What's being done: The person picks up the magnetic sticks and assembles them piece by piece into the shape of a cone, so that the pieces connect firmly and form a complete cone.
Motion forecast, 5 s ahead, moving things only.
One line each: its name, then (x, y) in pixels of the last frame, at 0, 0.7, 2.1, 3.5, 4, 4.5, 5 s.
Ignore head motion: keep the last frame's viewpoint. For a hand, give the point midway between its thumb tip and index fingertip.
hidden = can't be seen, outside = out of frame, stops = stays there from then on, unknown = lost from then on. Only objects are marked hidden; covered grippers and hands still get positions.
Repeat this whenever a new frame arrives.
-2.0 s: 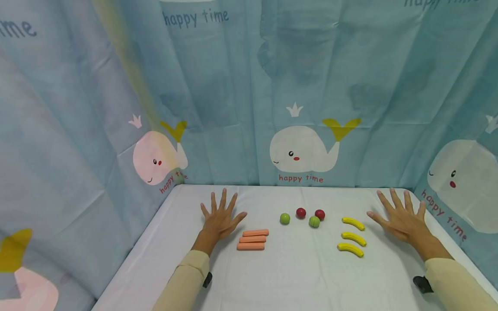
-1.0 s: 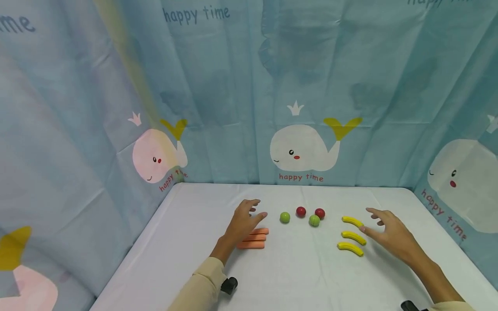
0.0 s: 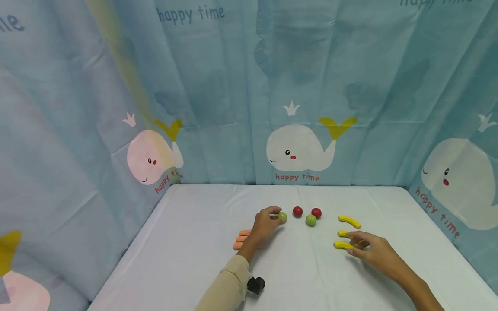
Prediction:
green magnetic ball: (282, 217) (283, 219) (295, 238) (306, 247) stops
curved yellow magnetic stick: (346, 246) (346, 247) (339, 246) (324, 252) (324, 254) (321, 263) (322, 264)
left hand: (279, 216) (279, 220) (293, 239) (303, 248) (303, 249) (302, 250) (302, 256)
right hand: (344, 247) (343, 251) (336, 250) (321, 256) (319, 258) (315, 259) (304, 249)

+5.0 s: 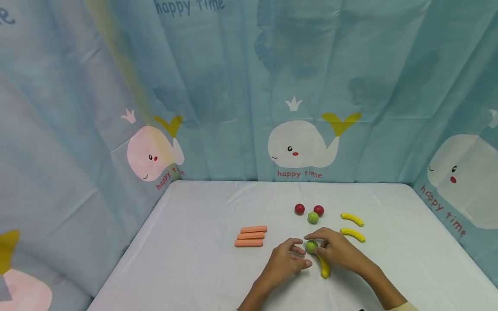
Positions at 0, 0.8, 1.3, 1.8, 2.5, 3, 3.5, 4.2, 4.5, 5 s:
green magnetic ball: (311, 247) (315, 248) (318, 254) stops
curved yellow magnetic stick: (324, 263) (307, 261) (304, 259) (302, 259) (306, 262) (305, 260) stops
curved yellow magnetic stick: (353, 233) (353, 233) (353, 233) (353, 233) (353, 233) (353, 233) (349, 233) (350, 236) (343, 236) (336, 240)
left hand: (304, 255) (301, 259) (295, 248) (293, 247) (311, 252) (315, 256) stops
right hand: (306, 248) (311, 252) (314, 258) (313, 259) (326, 237) (340, 230) (345, 233) (345, 237) (338, 235) (331, 238)

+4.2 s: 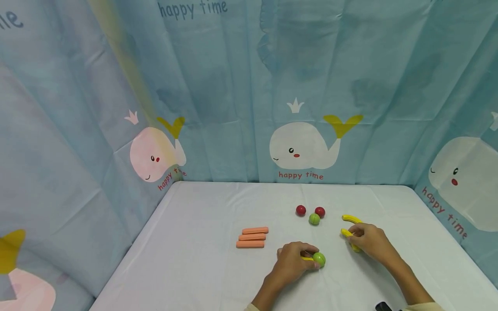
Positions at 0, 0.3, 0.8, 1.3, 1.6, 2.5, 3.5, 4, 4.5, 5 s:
curved yellow magnetic stick: (306, 258) (306, 258) (305, 258) (305, 259) (306, 258) (302, 260) (334, 272) stops
curved yellow magnetic stick: (351, 238) (344, 237) (338, 241) (331, 244) (329, 245) (326, 244) (313, 242) stops
left hand: (316, 262) (316, 261) (316, 261) (316, 261) (316, 261) (292, 258) (329, 284) (309, 246) (293, 212) (296, 207)
right hand: (346, 238) (340, 237) (332, 239) (325, 241) (324, 242) (321, 246) (313, 245) stops

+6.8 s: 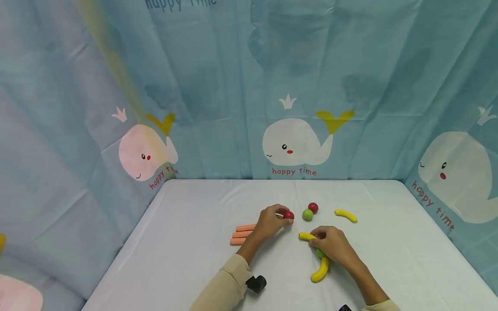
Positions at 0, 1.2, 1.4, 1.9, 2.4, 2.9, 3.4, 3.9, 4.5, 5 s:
green magnetic ball: (320, 252) (320, 253) (320, 253) (320, 253) (320, 253) (320, 253) (322, 254) (314, 268) (298, 268) (287, 260)
curved yellow magnetic stick: (321, 271) (315, 271) (315, 272) (315, 272) (315, 272) (318, 270) (315, 270) (298, 271) (287, 254) (286, 244)
curved yellow magnetic stick: (309, 238) (310, 236) (310, 236) (310, 236) (310, 236) (306, 234) (309, 231) (321, 254) (315, 268) (305, 268)
red magnetic ball: (289, 216) (294, 232) (295, 232) (295, 232) (296, 234) (294, 233) (299, 232) (311, 237) (321, 250) (317, 255)
left hand: (287, 217) (292, 234) (293, 234) (293, 235) (295, 243) (308, 270) (306, 274) (289, 266) (284, 245) (287, 237)
right hand: (307, 242) (308, 240) (308, 241) (307, 240) (305, 239) (291, 235) (294, 235) (306, 240) (317, 252) (314, 259)

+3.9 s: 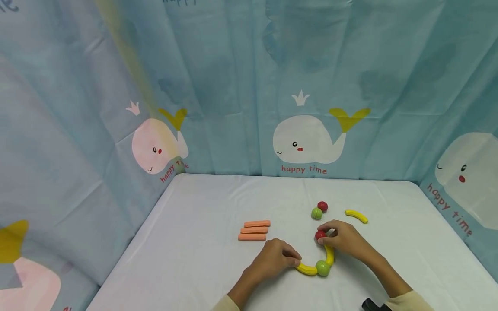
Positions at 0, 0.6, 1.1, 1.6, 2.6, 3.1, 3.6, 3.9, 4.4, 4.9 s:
green magnetic ball: (323, 268) (306, 266) (295, 258) (297, 259) hidden hidden hidden hidden hidden hidden
curved yellow magnetic stick: (306, 270) (295, 252) (295, 242) (294, 241) stops
curved yellow magnetic stick: (330, 254) (324, 267) (313, 267) (313, 266) (319, 260) stops
red magnetic ball: (321, 237) (331, 250) (327, 255) stops
curved yellow magnetic stick: (357, 215) (357, 215) (357, 215) (357, 215) (357, 215) (355, 214) (354, 216) (355, 217) (351, 221) (339, 232)
left hand: (297, 265) (293, 243) (296, 235) (307, 239) (320, 258) stops
right hand: (315, 239) (326, 252) (323, 259) (323, 256) (344, 219) (352, 215) (355, 219) (357, 221) (349, 223) (337, 231)

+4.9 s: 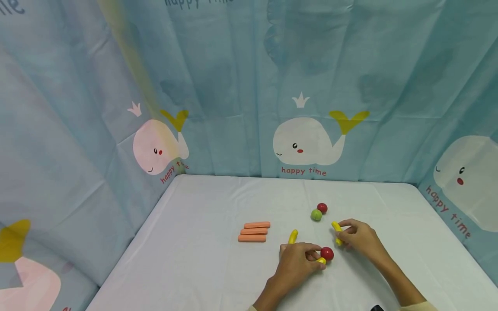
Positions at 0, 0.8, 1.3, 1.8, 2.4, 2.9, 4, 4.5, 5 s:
green magnetic ball: hidden hidden hidden (295, 257) (300, 257) (306, 257) stops
curved yellow magnetic stick: (321, 261) (321, 262) (318, 266) (312, 266) (318, 265) (324, 262) stops
curved yellow magnetic stick: (338, 232) (334, 238) (333, 240) (332, 240) (330, 235) (322, 231) stops
left hand: (321, 261) (321, 261) (317, 253) (292, 237) (291, 240) (293, 241) (300, 211) (307, 208) (313, 212)
right hand: (336, 233) (329, 237) (329, 239) (326, 241) (327, 240) (321, 235) stops

